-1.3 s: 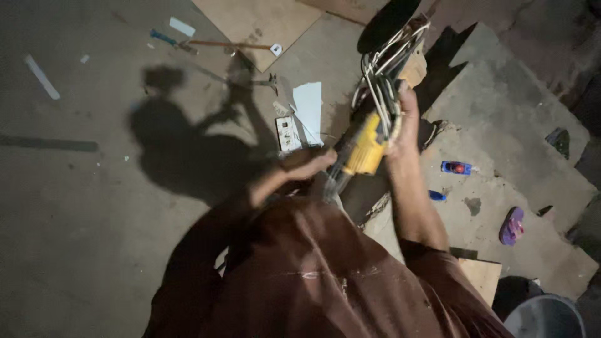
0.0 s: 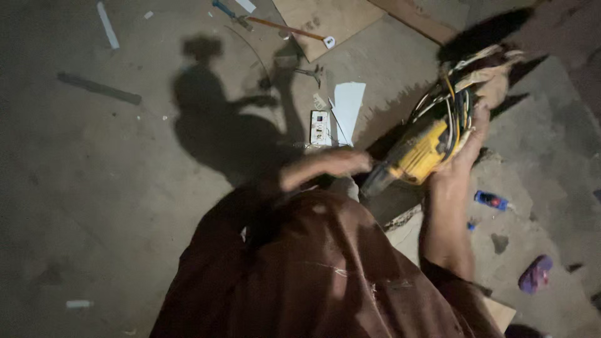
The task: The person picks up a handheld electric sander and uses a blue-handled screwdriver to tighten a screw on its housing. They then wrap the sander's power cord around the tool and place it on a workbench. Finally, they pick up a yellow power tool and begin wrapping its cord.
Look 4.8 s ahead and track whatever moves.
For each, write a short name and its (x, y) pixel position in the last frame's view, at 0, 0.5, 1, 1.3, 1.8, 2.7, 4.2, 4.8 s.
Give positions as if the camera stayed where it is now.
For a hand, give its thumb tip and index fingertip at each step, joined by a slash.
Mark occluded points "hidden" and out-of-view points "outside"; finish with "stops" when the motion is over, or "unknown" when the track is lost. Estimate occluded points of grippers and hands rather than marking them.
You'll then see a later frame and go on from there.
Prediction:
yellow angle grinder with orange disc and wrapped cord: (443, 122) (392, 168) (416, 120) (406, 116) (398, 159) (429, 172) (445, 188) (438, 183)
left hand: (371, 168)/(367, 169) (347, 81)/(337, 75) (355, 189)/(367, 177) (360, 189)/(375, 176) (301, 115)/(310, 109) (414, 124)/(412, 121) (453, 165)/(461, 151) (453, 165)/(467, 158)
right hand: (478, 107)/(453, 97) (392, 181)/(386, 152) (410, 117)/(426, 102) (423, 109)/(410, 98) (409, 150)/(395, 145) (427, 171)/(436, 164) (437, 189)/(447, 182) (427, 180)/(436, 180)

